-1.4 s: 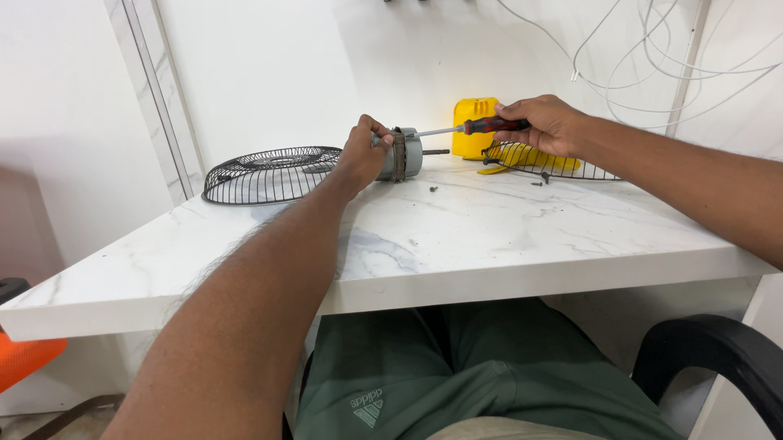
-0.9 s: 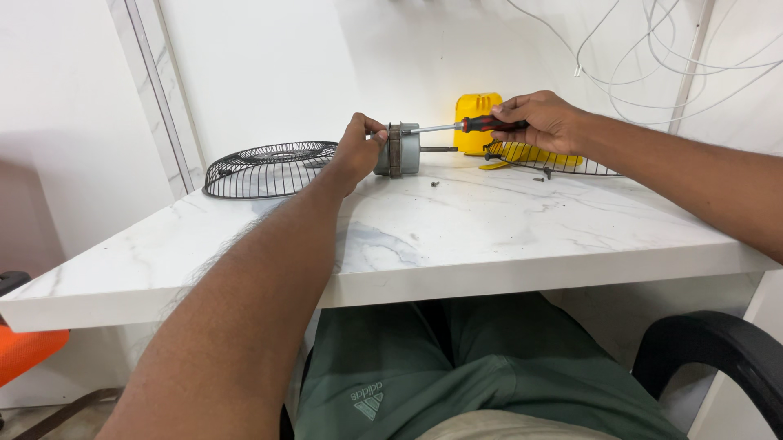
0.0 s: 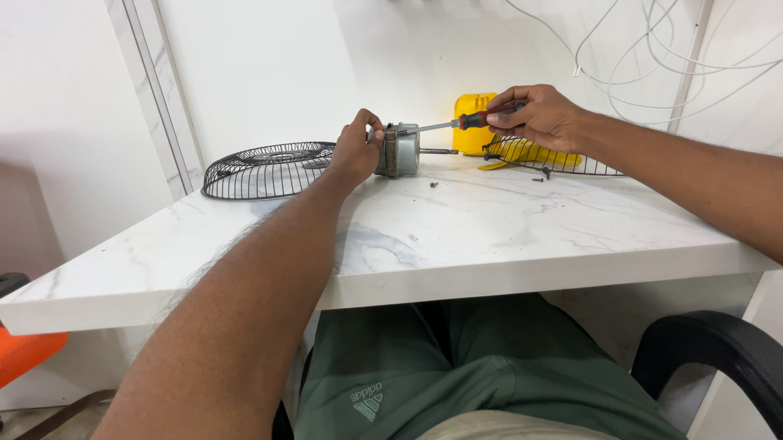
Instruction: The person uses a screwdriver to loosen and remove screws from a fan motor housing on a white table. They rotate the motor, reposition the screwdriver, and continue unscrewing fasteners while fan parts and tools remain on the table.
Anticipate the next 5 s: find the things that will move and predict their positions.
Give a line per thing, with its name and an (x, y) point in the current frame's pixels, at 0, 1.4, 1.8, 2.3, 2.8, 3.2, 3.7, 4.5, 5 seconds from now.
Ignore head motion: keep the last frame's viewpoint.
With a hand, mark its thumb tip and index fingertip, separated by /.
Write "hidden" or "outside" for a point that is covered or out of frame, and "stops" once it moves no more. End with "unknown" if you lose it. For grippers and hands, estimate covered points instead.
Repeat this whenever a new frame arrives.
right hand: (492, 118)/(488, 111) (504, 102)/(498, 112) (504, 104)/(499, 114) (505, 105)/(499, 115) (505, 103)/(502, 112) (502, 99)/(500, 106) (503, 118)/(499, 107) (508, 97)/(504, 108) (503, 112)/(501, 103)

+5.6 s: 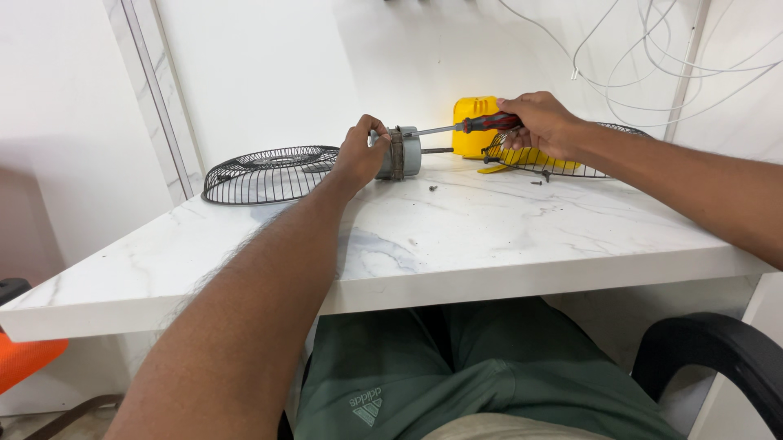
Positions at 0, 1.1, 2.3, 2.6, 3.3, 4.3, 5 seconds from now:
right hand: (500, 103)/(504, 119) (499, 106)/(503, 111) (503, 109)/(500, 118) (502, 110)/(496, 119) (505, 102)/(505, 114) (513, 100)/(512, 115) (512, 100)/(515, 106)

